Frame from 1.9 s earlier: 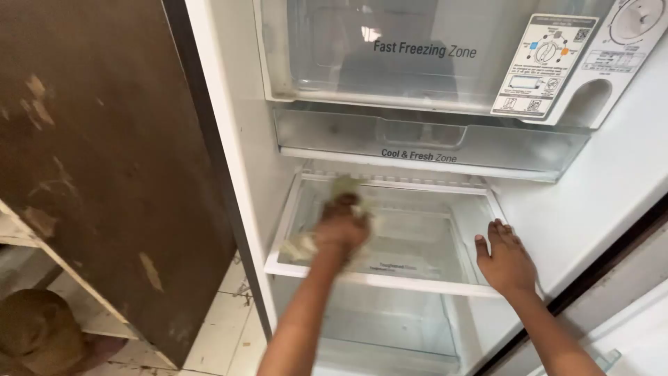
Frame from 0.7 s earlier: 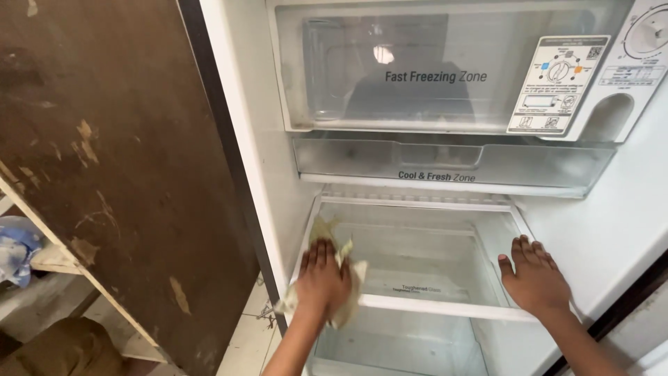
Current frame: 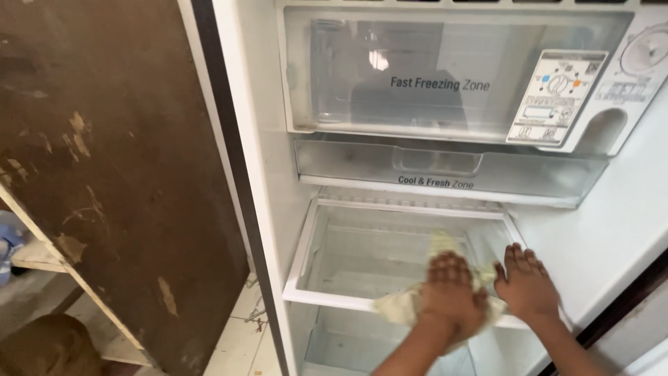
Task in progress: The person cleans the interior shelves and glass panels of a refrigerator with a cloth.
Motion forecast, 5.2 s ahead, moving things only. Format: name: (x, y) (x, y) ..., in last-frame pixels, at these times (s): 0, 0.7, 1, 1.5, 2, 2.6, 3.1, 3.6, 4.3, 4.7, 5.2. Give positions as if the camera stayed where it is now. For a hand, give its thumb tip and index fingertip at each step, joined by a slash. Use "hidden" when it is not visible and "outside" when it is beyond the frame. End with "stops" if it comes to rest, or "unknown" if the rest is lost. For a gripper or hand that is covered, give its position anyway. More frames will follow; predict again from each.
pale green checked cloth: (444, 290) (310, 281) (345, 252) (363, 249) (313, 269) (451, 288) (453, 288) (404, 259) (371, 260) (394, 263) (327, 273)
left hand: (482, 291)/(460, 259) (336, 273)/(320, 248) (399, 256)/(381, 231) (396, 239)/(380, 235) (338, 251)/(318, 232) (494, 290)/(477, 257) (493, 298)/(481, 267) (439, 254)/(430, 234) (411, 257)/(389, 246) (432, 256)/(423, 236) (359, 254)/(340, 232)
right hand: (498, 267)/(512, 246) (493, 264)/(510, 245) (495, 263)/(511, 244) (495, 261)/(511, 243) (496, 267)/(513, 249) (498, 281)/(510, 248) (508, 278)/(510, 248) (499, 263)/(510, 246) (502, 266)/(514, 249) stops

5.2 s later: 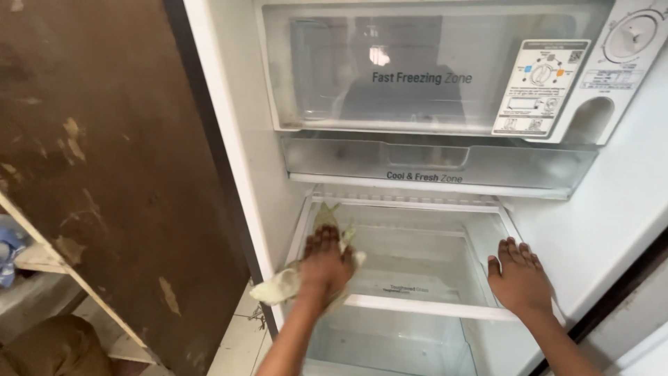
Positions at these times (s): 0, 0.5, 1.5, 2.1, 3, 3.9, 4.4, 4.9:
pale green checked cloth: (318, 266) (422, 291) (483, 298) (490, 287) (490, 272) (486, 296) (460, 290) (492, 284)
left hand: (349, 247)/(332, 226) (425, 235)/(432, 224) (350, 245)/(353, 229) (351, 246)/(354, 228) (349, 242)/(332, 220) (343, 241)/(319, 224) stops
right hand: (493, 260)/(505, 242) (440, 259)/(442, 246) (465, 290)/(470, 263) (470, 276)/(470, 252) (465, 258)/(469, 237) (463, 289)/(466, 263) (435, 275)/(440, 251) (471, 271)/(477, 248)

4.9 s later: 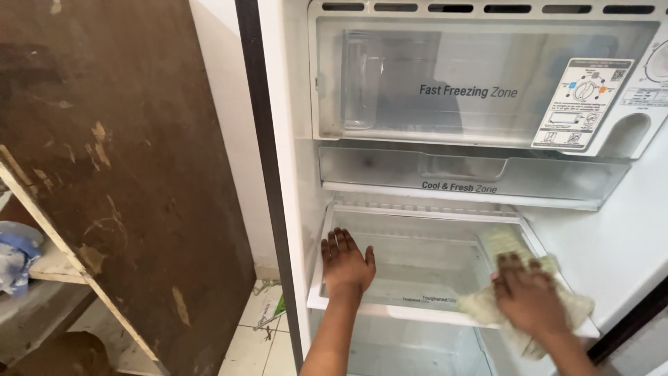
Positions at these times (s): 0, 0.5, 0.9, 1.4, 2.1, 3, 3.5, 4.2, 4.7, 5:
pale green checked cloth: (522, 292) (394, 292) (510, 279) (526, 279) (466, 261) (396, 265) (546, 295) (367, 309) (381, 307) (377, 263)
left hand: (369, 248)/(343, 230) (364, 252)/(344, 233) (360, 251)/(344, 233) (360, 251)/(344, 233) (361, 251)/(345, 232) (362, 248)/(354, 236) (367, 245)/(352, 232) (370, 234)/(359, 213) (374, 236)/(354, 210) (373, 240)/(357, 216)
right hand: (500, 280)/(503, 256) (375, 287)/(376, 263) (494, 266)/(497, 245) (507, 265)/(515, 245) (453, 254)/(454, 251) (390, 257)/(382, 237) (535, 278)/(543, 258) (352, 301)/(349, 283) (358, 298)/(359, 270) (367, 253)/(364, 226)

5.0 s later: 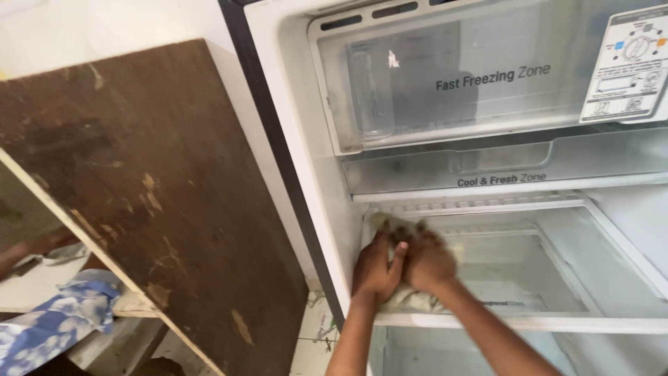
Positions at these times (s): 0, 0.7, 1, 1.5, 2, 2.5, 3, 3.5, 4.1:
pale green checked cloth: (412, 266) (613, 298) (592, 253) (491, 261) (418, 314) (409, 305) (403, 259) (520, 237) (462, 298)
right hand: (400, 257)/(394, 229) (606, 297)/(614, 284) (579, 243)/(584, 221) (476, 253)/(474, 228) (392, 306)/(390, 293) (385, 292)/(384, 255) (391, 258)/(387, 233) (510, 224)/(511, 209) (442, 288)/(422, 267)

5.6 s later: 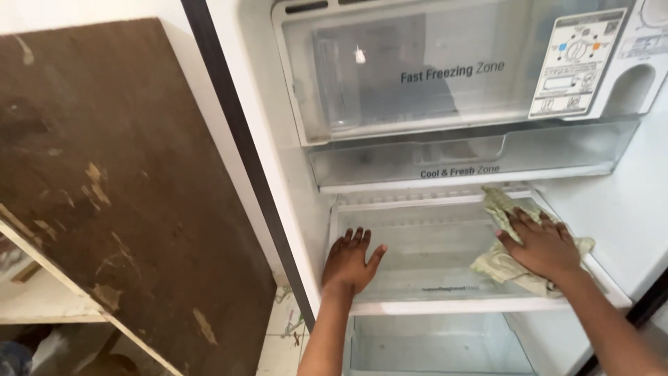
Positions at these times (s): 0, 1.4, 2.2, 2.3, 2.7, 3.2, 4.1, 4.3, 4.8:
pale green checked cloth: (527, 248) (532, 287) (396, 276) (374, 262) (387, 312) (371, 278) (433, 261) (513, 247) (542, 257)
left hand: (383, 248)/(367, 228) (379, 245)/(368, 231) (373, 238)/(349, 213) (369, 237)/(344, 209) (370, 235)/(343, 205) (379, 245)/(355, 210) (377, 248)/(365, 235) stops
right hand: (499, 238)/(509, 215) (495, 280)/(505, 243) (376, 266)/(371, 245) (362, 255)/(367, 249) (358, 311)/(355, 295) (354, 285)/(356, 253) (422, 251)/(414, 225) (496, 232)/(498, 227) (522, 241)/(527, 225)

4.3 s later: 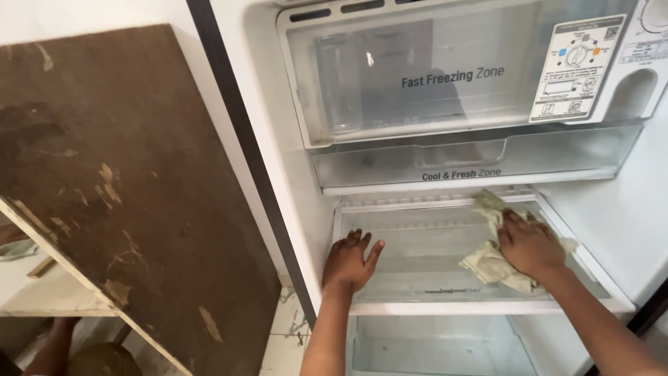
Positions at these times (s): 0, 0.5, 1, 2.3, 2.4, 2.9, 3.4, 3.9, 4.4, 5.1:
pale green checked cloth: (514, 248) (543, 258) (545, 302) (466, 294) (453, 277) (437, 266) (416, 259) (392, 244) (386, 261) (377, 254)
left hand: (379, 242)/(367, 233) (380, 243)/(365, 233) (381, 246)/(365, 235) (381, 241)/(365, 231) (382, 241)/(365, 231) (381, 239)/(367, 229) (377, 238)/(366, 229) (377, 237)/(356, 219) (368, 229)/(350, 204) (371, 232)/(352, 206)
right hand: (497, 232)/(499, 228) (523, 241)/(528, 225) (520, 276)/(527, 247) (451, 276)/(441, 249) (439, 258)/(435, 229) (428, 268)/(415, 233) (385, 265)/(391, 237) (363, 262)/(361, 226) (354, 272)/(349, 252) (351, 262)/(351, 233)

